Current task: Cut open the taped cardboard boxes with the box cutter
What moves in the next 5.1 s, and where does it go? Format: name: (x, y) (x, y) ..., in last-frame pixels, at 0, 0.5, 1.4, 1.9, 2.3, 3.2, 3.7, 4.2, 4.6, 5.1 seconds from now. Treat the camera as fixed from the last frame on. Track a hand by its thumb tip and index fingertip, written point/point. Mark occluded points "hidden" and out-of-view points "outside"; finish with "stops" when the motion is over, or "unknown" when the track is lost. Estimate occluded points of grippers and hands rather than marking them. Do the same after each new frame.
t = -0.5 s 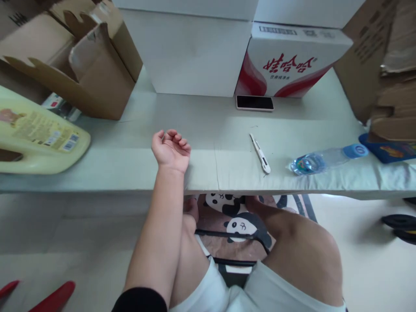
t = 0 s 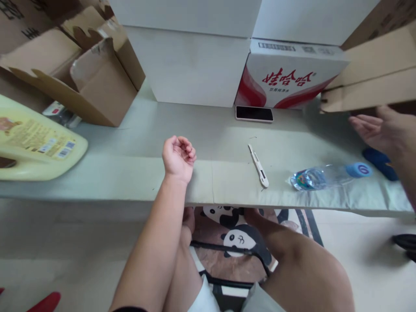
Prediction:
brown cardboard box: (78, 82) (78, 82) (73, 94) (212, 171) (236, 165) (225, 145) (250, 133) (219, 170) (214, 168) (218, 159)
white box cutter: (259, 166) (259, 166) (259, 166) (259, 166) (259, 166) (259, 166) (259, 166) (259, 166) (258, 166) (277, 164)
left hand: (174, 137)/(184, 146) (163, 138)/(171, 148) (108, 154)/(110, 157) (99, 146)/(123, 140) (147, 137)/(192, 142) (175, 136)/(182, 130) (210, 145)/(219, 163) (192, 142)/(191, 132) (193, 148)/(193, 142) (189, 143)/(191, 141)

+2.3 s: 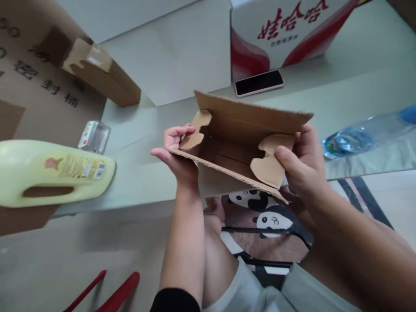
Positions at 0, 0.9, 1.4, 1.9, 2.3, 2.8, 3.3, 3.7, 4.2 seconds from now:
brown cardboard box: (240, 147) (227, 129) (252, 106) (225, 157) (223, 155) (225, 145) (228, 145) (228, 145) (224, 145)
white box cutter: (274, 142) (274, 142) (274, 142) (274, 142) (273, 141) (294, 134) (325, 188) (317, 186) (355, 186)
left hand: (137, 144)/(187, 136) (174, 134)/(179, 126) (210, 133)/(227, 149) (187, 136)/(185, 125) (193, 141)/(192, 135) (189, 136)/(190, 135) (190, 137)/(192, 133) (191, 136)/(193, 133) (192, 133)/(194, 134)
right hand: (276, 148)/(283, 125) (286, 149)/(267, 146) (274, 175)/(276, 134) (282, 176)/(256, 152) (279, 159)/(276, 139) (299, 142)/(296, 138) (323, 195)/(321, 195) (315, 199)/(307, 196) (372, 185)/(327, 189)

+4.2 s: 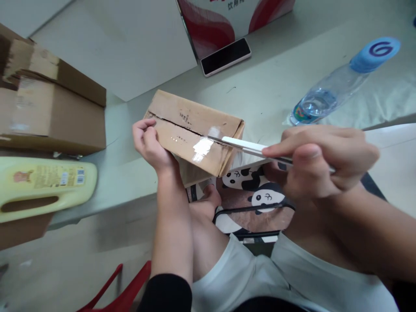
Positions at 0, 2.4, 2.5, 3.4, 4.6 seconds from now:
brown cardboard box: (194, 133) (196, 140) (204, 141) (206, 107) (210, 136)
white box cutter: (266, 152) (250, 122) stops
right hand: (289, 148)/(261, 160) (261, 170)/(234, 121) (248, 175)/(238, 122) (247, 130)/(248, 134) (269, 124)/(274, 133)

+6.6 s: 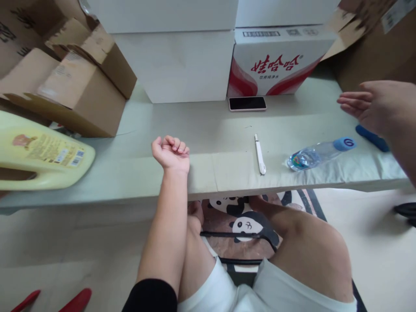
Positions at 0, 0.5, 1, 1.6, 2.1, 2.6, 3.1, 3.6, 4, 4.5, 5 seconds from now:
brown cardboard box: (68, 95) (68, 95) (74, 101) (166, 130) (236, 153) (235, 156) (221, 139) (244, 141) (219, 160) (222, 160) (222, 151)
left hand: (159, 137)/(169, 146) (135, 149)/(145, 159) (124, 148)/(134, 162) (79, 170)/(97, 172) (176, 127)/(196, 130) (209, 132)/(213, 127) (175, 134)/(181, 129) (222, 159)/(219, 173) (203, 133)/(197, 123) (205, 137)/(200, 133) (202, 133)/(196, 131)
right hand: (374, 90)/(357, 88) (240, 96)/(236, 93) (75, 121)/(69, 123) (166, 139)/(161, 149) (264, 168)/(265, 157) (275, 170)/(266, 155) (260, 169)/(246, 155) (272, 164)/(264, 147) (258, 171)/(244, 161) (259, 164)/(257, 150) unknown

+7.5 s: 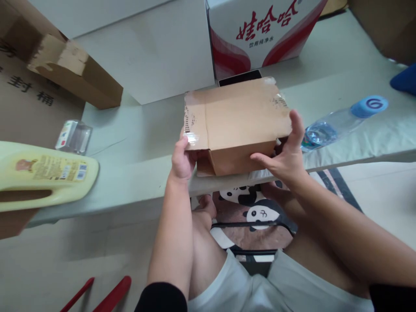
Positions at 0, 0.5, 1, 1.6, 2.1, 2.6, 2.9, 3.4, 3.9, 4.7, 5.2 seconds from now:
brown cardboard box: (235, 126) (235, 126) (223, 143) (207, 129) hidden hidden hidden hidden hidden hidden hidden
brown cardboard box: (78, 74) (78, 74) (78, 74) (78, 74) (78, 74) (78, 74) (78, 74) (78, 74) (66, 116) (67, 115) (83, 123)
left hand: (186, 134)/(197, 130) (188, 135)/(187, 127) (166, 129)/(182, 138) (141, 136)/(164, 131) (137, 139)/(149, 140) (146, 133)/(157, 137) (140, 136)/(150, 139) (117, 151)/(120, 155) (110, 161)/(113, 168) (105, 159)/(113, 158) (110, 169)/(109, 174)
right hand: (250, 158)/(288, 112) (282, 130)/(276, 122) (273, 137)/(274, 121) (261, 146)/(264, 151) unknown

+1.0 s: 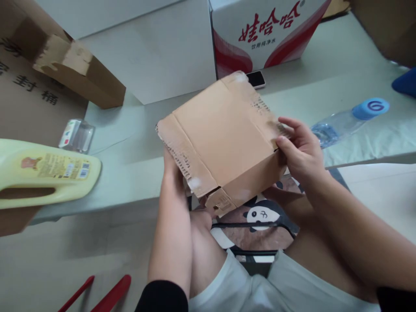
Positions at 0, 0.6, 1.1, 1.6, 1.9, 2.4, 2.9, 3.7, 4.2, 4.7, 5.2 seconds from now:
brown cardboard box: (224, 143) (209, 129) hidden hidden hidden hidden hidden hidden hidden hidden hidden
brown cardboard box: (82, 74) (82, 74) (82, 74) (82, 74) (82, 74) (82, 74) (70, 115) (71, 114) (86, 122) (229, 152) (205, 166)
left hand: (169, 129)/(184, 138) (144, 135)/(167, 130) (140, 138)/(152, 139) (148, 132)/(159, 137) (143, 135)/(152, 138) (120, 150)/(123, 153) (113, 160)/(116, 167) (108, 157)/(116, 157) (112, 168)/(111, 172) (83, 164)/(96, 152) unknown
right hand: (275, 137)/(275, 122) (263, 146)/(266, 151) unknown

